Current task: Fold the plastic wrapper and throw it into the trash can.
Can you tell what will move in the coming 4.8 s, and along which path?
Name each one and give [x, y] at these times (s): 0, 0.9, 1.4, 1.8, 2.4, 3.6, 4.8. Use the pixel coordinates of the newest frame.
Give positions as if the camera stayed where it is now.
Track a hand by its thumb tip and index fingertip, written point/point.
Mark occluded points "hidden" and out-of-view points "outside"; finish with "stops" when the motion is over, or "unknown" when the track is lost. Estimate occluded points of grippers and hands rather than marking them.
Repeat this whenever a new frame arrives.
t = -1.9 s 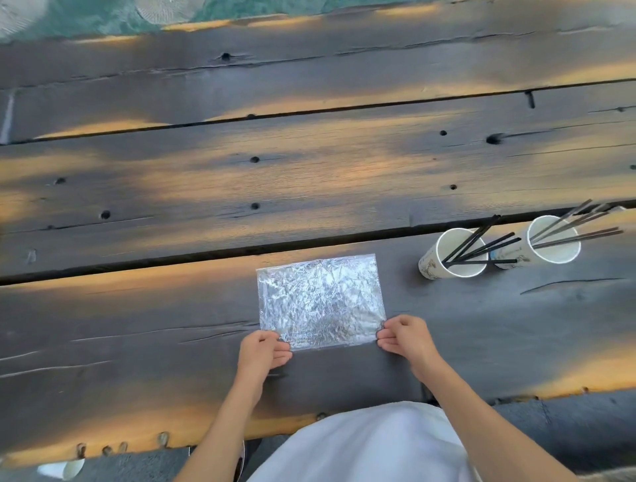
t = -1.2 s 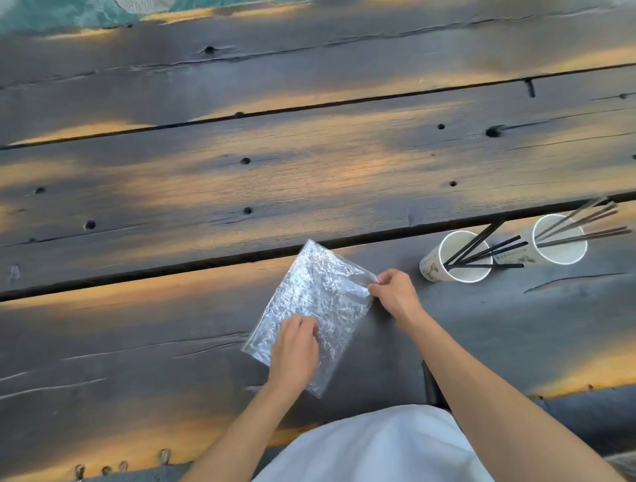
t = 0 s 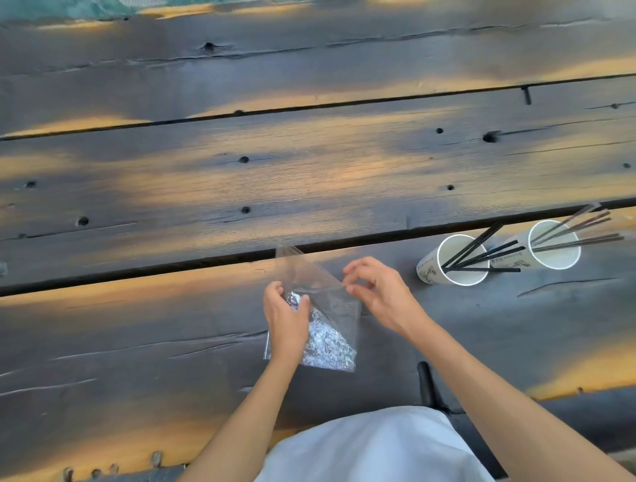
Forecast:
clear plastic wrapper: [316, 314] [324, 303] [329, 300] [330, 314] [327, 321] stops
left hand: [308, 298]/[282, 284] [286, 290]/[289, 289] [288, 289]/[288, 293] [277, 284]/[284, 296] [290, 300]/[282, 286] [294, 327]/[297, 317] [284, 306]/[278, 301]
right hand: [350, 287]/[345, 289] [361, 287]/[357, 289] [364, 281]/[360, 286] [369, 287]/[355, 289] [375, 299]/[361, 292] [368, 319]/[355, 321] [347, 291]/[352, 286]

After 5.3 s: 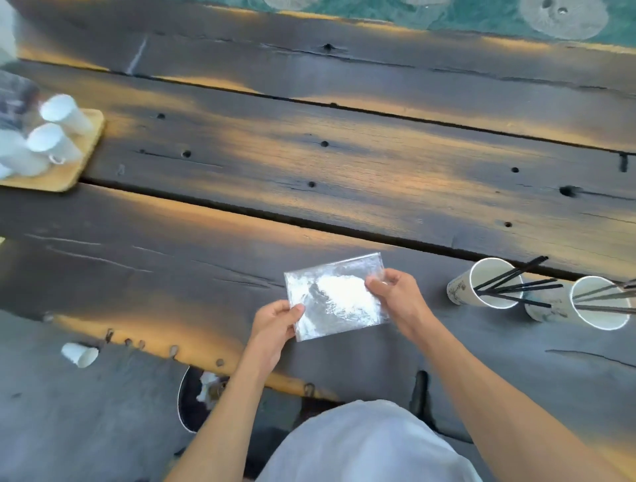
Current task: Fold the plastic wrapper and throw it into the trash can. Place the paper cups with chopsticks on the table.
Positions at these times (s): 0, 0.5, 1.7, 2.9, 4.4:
clear plastic wrapper: [336, 296] [236, 351] [222, 397] outside hidden
left hand: [303, 308]/[304, 314] [213, 395]/[213, 414] [207, 429]/[206, 429] outside outside/[619, 161]
right hand: [364, 280]/[366, 286] [262, 333]/[271, 337] [220, 381]/[217, 382] outside outside

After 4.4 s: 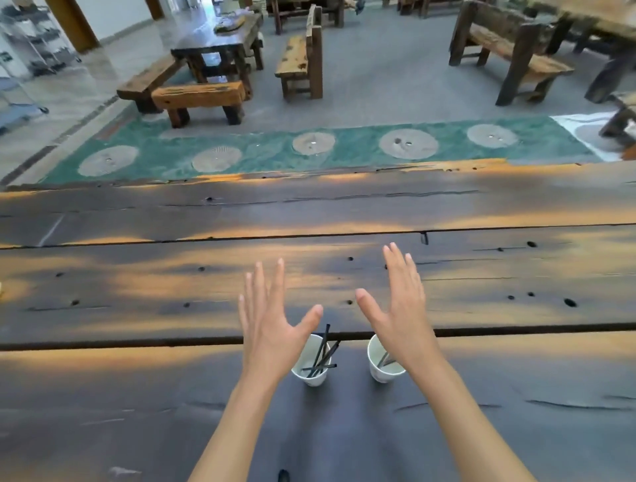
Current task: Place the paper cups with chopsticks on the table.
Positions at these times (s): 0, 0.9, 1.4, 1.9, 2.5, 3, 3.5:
paper cup with black chopsticks: [312, 362] [308, 363] [311, 360] [311, 344] [301, 249] [300, 213] [305, 209]
paper cup with wrapped brown chopsticks: [385, 361] [392, 364] [391, 364] [385, 347] [370, 255] [358, 215] [354, 215]
left hand: [319, 306]/[277, 258] [330, 385]/[289, 348] [332, 375]/[305, 345] [334, 354]/[309, 330] [319, 255]/[295, 239] [313, 216]/[294, 203] [318, 214]/[299, 201]
right hand: [358, 289]/[384, 246] [378, 383]/[402, 356] [371, 372]/[393, 344] [368, 349]/[387, 323] [349, 248]/[371, 230] [339, 209]/[357, 196] [336, 211]/[353, 199]

